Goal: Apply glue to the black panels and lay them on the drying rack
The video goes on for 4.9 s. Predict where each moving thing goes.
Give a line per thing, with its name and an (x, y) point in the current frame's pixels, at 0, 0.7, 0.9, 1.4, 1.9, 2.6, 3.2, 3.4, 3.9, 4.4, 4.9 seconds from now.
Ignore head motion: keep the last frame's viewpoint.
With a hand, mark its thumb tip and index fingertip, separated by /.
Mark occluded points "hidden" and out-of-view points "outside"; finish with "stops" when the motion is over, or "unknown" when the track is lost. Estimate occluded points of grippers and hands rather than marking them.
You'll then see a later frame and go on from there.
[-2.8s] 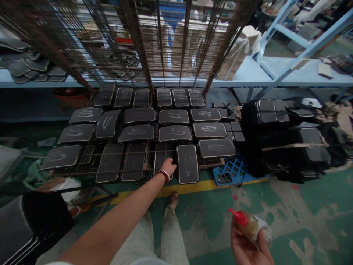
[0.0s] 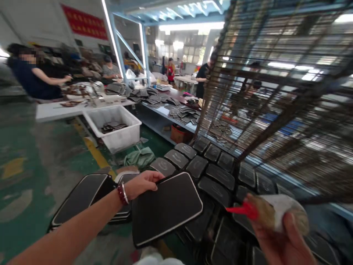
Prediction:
glue bottle with red nozzle: hidden (305, 222) (300, 219) (304, 232) (321, 255) (304, 244) (281, 244) (275, 247) (267, 259) (285, 260) (293, 255)
black panel with pale border: (167, 208) (194, 243) (191, 242) (189, 232) (190, 221) (196, 213) (196, 214) (196, 213) (198, 205) (199, 190) (210, 191)
left hand: (155, 192)/(165, 184) (188, 209)/(200, 207) (187, 207)/(199, 206) (187, 200)/(199, 200) (188, 194)/(198, 191) (192, 191)/(196, 183) (193, 191)/(196, 183) (192, 191)/(196, 183) (192, 187)/(194, 178) (189, 180)/(191, 173) (196, 186)/(195, 179)

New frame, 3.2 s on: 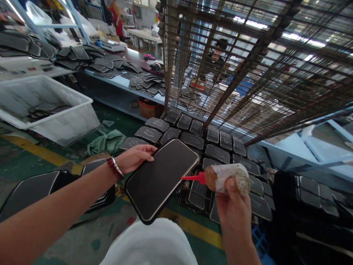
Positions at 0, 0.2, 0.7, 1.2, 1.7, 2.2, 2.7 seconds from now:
glue bottle with red nozzle: (225, 179) (221, 182) (216, 192) (227, 188) (232, 182) (215, 186) (223, 180)
black panel with pale border: (162, 180) (162, 179) (163, 172) (164, 158) (176, 156) stops
left hand: (155, 161)/(159, 153) (155, 161)/(159, 153) (155, 157)/(157, 149) (153, 152)/(154, 145) (161, 155)/(160, 150) stops
right hand: (230, 177)/(231, 173) (225, 182)/(227, 176) (218, 195)/(223, 179) (227, 189)/(237, 177) (233, 183)/(243, 175) (217, 188)/(224, 177) (226, 179)/(231, 172)

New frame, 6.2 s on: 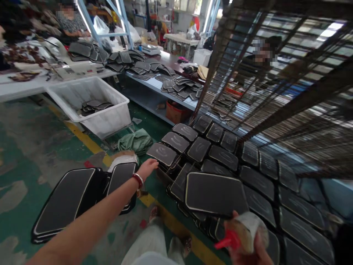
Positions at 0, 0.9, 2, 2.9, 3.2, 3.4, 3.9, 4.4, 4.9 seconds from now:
glue bottle with red nozzle: (247, 233) outside outside outside outside outside (324, 252) outside outside
black panel with pale border: (215, 194) (233, 242) (228, 251) (222, 227) (218, 214) (215, 204) (246, 253) (248, 257) (236, 244)
left hand: (159, 163)/(157, 162) (222, 221)/(235, 215) (224, 218)/(234, 207) (219, 201)/(226, 192) (213, 192)/(216, 184) (207, 186)/(212, 180) (238, 227)/(239, 214) (239, 229)/(239, 215) (231, 223)/(233, 211)
right hand: (258, 231)/(243, 219) outside outside outside outside outside (338, 263)/(343, 249) outside outside

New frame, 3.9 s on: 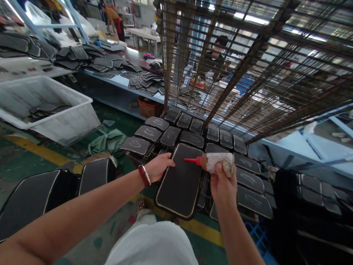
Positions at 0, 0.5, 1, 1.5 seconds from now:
glue bottle with red nozzle: (217, 163) (228, 174) (221, 183) (256, 217)
left hand: (176, 168)/(178, 161) (176, 168)/(178, 161) (177, 170)/(180, 164) (174, 176)/(175, 172)
right hand: (219, 164)/(227, 159) (229, 178)/(239, 167) (222, 185)/(229, 176) (267, 218)/(258, 212)

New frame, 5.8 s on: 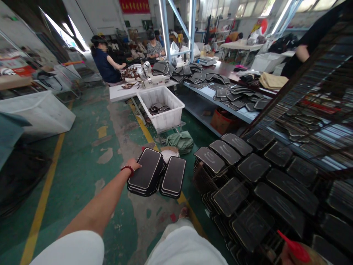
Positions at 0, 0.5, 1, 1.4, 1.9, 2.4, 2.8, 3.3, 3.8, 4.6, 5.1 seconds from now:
black panel with pale border: (146, 168) (172, 173) (250, 252) outside outside (272, 261) (274, 251) (282, 253) (278, 245) (272, 228) (276, 213)
left hand: (141, 167)/(138, 165) (165, 168)/(169, 162) (248, 219)/(267, 216) (273, 242)/(294, 243) (279, 244)/(301, 246) (275, 231)/(293, 226) (274, 220)/(286, 211) (281, 222)/(285, 204) (278, 219)/(280, 200) (268, 206)/(272, 192) (256, 201)/(254, 191)

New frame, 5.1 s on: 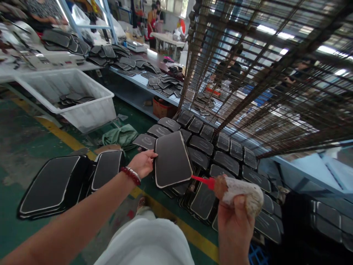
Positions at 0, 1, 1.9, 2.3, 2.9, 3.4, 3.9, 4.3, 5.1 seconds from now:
glue bottle with red nozzle: (236, 194) (218, 203) (206, 189) (203, 181) (210, 184) (254, 168) (251, 170) (245, 175) (228, 187)
black panel with pale border: (173, 159) (180, 161) (177, 148) (190, 151) (183, 166) (172, 167) (173, 172) stops
left hand: (158, 156)/(156, 149) (166, 162)/(166, 155) (176, 158)/(176, 152) (193, 169)/(193, 166) (177, 152)/(179, 151) (163, 157)/(175, 149) (163, 158)/(176, 148) (169, 158)/(180, 148) (170, 158)/(179, 152)
right hand: (238, 193)/(242, 186) (221, 205)/(230, 194) (216, 187)/(209, 179) (212, 178)/(206, 170) (217, 176)/(206, 168) (263, 165)/(258, 156) (256, 167)/(257, 162) (250, 173)/(251, 169) (232, 188)/(234, 176)

